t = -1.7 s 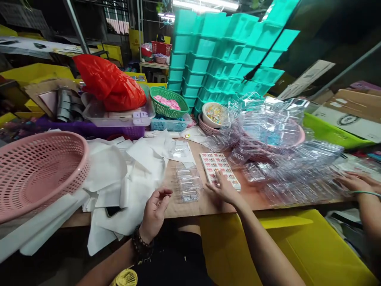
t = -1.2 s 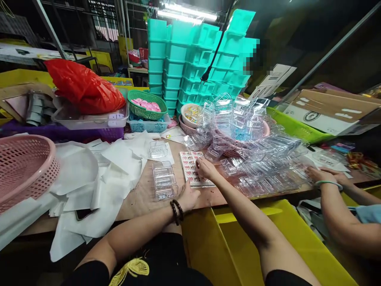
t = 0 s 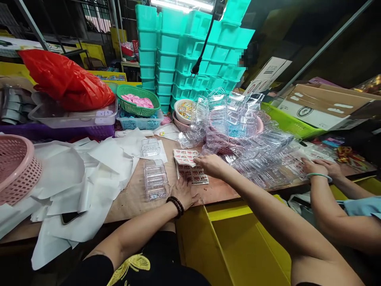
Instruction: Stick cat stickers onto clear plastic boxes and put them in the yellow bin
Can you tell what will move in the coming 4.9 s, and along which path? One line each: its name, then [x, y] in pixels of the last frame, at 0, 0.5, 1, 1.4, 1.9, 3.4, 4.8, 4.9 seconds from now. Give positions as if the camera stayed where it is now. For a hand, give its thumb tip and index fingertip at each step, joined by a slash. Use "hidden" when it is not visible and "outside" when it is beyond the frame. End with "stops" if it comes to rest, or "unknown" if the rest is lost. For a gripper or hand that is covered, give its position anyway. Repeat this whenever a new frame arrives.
cat sticker sheet: [188, 160] [191, 163] [188, 166] [187, 184] [173, 242] [107, 270] [138, 210] [138, 207]
left hand: [199, 193]/[192, 180] [199, 194]/[194, 177] [198, 218]/[198, 202] [181, 198]/[185, 204] [170, 232]/[179, 219] [134, 225]/[134, 226] [148, 202]/[148, 205] [149, 203]/[149, 205]
right hand: [201, 164]/[197, 164] [214, 163]/[203, 160] [191, 178]/[185, 174] [192, 183]/[193, 187] [196, 205]/[196, 197] [137, 229]/[136, 225] [158, 171]/[163, 174] [157, 172]/[163, 175]

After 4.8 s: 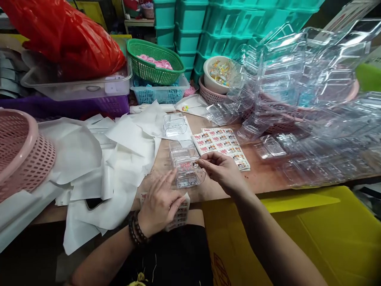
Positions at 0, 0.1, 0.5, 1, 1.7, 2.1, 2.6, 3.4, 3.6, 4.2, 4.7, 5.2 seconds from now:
cat sticker sheet: [177, 213] [177, 211] [178, 210] [179, 208] [175, 225] [171, 230] [187, 236] [165, 235] [168, 235] [182, 208] [184, 200] [185, 196]
left hand: [182, 196]/[181, 198] [182, 195]/[182, 197] [182, 195]/[181, 199] [183, 194]/[182, 197] [172, 212]/[168, 209] [167, 218]/[169, 220] [176, 227]/[173, 226] [174, 210]/[168, 220] [177, 209]/[168, 217] [169, 190]/[167, 196] [176, 179]/[176, 183] [176, 179]/[175, 184]
right hand: [196, 158]/[201, 161] [194, 158]/[199, 161] [194, 158]/[199, 161] [191, 160]/[197, 163] [181, 216]/[186, 211] [174, 219]/[178, 216] [175, 230]/[179, 224] [177, 217]/[172, 212] [181, 225]/[169, 214] [182, 247]/[170, 251] [189, 144]/[198, 149] [188, 143]/[195, 147]

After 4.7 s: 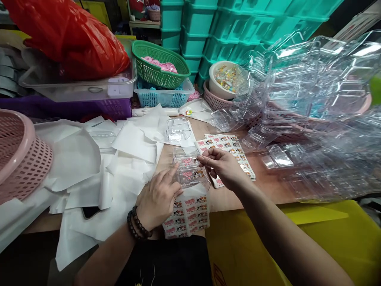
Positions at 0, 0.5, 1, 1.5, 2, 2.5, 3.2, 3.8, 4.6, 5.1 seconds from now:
cat sticker sheet: [187, 214] [188, 209] [189, 209] [187, 212] [177, 223] [174, 253] [180, 246] [179, 265] [180, 221] [181, 207]
left hand: [179, 189]/[178, 194] [178, 190]/[177, 195] [179, 190]/[177, 196] [181, 190]/[176, 197] [181, 226]/[176, 215] [171, 228]/[174, 216] [170, 228]/[169, 223] [180, 240]/[173, 235] [172, 178]/[174, 183] [178, 164]/[177, 149]
right hand: [195, 154]/[203, 158] [193, 152]/[200, 156] [192, 152]/[199, 157] [191, 158]/[199, 156] [186, 227]/[194, 231] [190, 229]/[184, 201] [194, 237]/[195, 241] [203, 233]/[193, 229] [185, 147]/[197, 149] [187, 147]/[193, 149]

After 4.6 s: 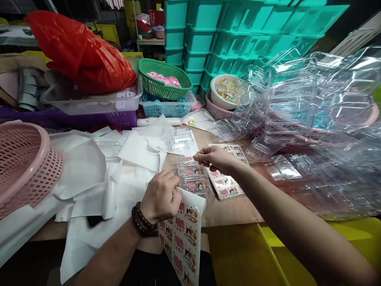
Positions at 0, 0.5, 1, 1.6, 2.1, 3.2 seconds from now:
cat sticker sheet: [182, 234] [183, 220] [183, 222] [183, 223] [181, 221] [188, 233]
left hand: [174, 189]/[176, 194] [180, 175]/[180, 159] [186, 176]/[177, 155] [188, 177]/[178, 158] [187, 178]/[183, 160] [195, 188]/[186, 164]
right hand: [187, 157]/[199, 160] [189, 157]/[195, 160] [191, 158]/[195, 160] [191, 157]/[196, 159] [189, 160]/[195, 162] [211, 184]/[222, 159]

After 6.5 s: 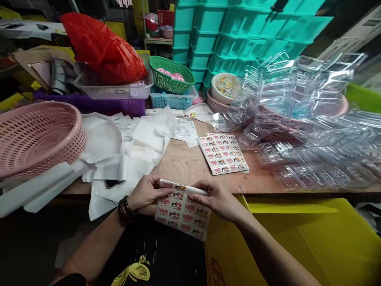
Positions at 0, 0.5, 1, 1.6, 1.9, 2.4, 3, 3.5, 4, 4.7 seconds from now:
cat sticker sheet: [183, 210] [184, 192] [185, 194] [176, 209] [182, 204] [187, 190] [185, 190] [182, 194] [171, 208] [173, 191]
clear plastic box: [183, 129] [183, 129] [184, 127] [183, 169] [184, 170] [184, 170] [184, 170] [185, 172] [202, 156] [189, 164]
left hand: [177, 192]/[173, 189] [182, 182]/[181, 173] [178, 178]/[180, 186] [174, 196]/[173, 200] [180, 196]/[179, 198] [179, 190]/[182, 193] [180, 189]/[181, 191] [178, 189]/[178, 194] [164, 189]/[167, 187] [164, 182]/[157, 172]
right hand: [187, 194]/[189, 190] [186, 175]/[183, 177] [192, 132]/[195, 109] [194, 170]/[190, 152] [203, 153]/[204, 148] [183, 154]/[191, 157] [181, 157]/[189, 159] [191, 169]/[195, 163] [194, 158]/[188, 149] [183, 188]/[185, 185]

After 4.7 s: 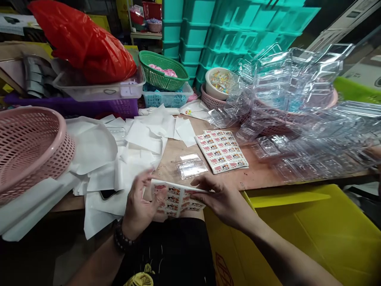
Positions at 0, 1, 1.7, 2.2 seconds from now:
cat sticker sheet: [177, 199] [195, 201] [199, 201] [201, 200]
left hand: [168, 190]/[159, 178] [185, 194]/[183, 198] [185, 196]/[184, 200] [186, 196]/[186, 199]
right hand: [189, 195]/[190, 192] [210, 162]/[208, 165] [190, 164]/[197, 168] [190, 167]/[195, 171]

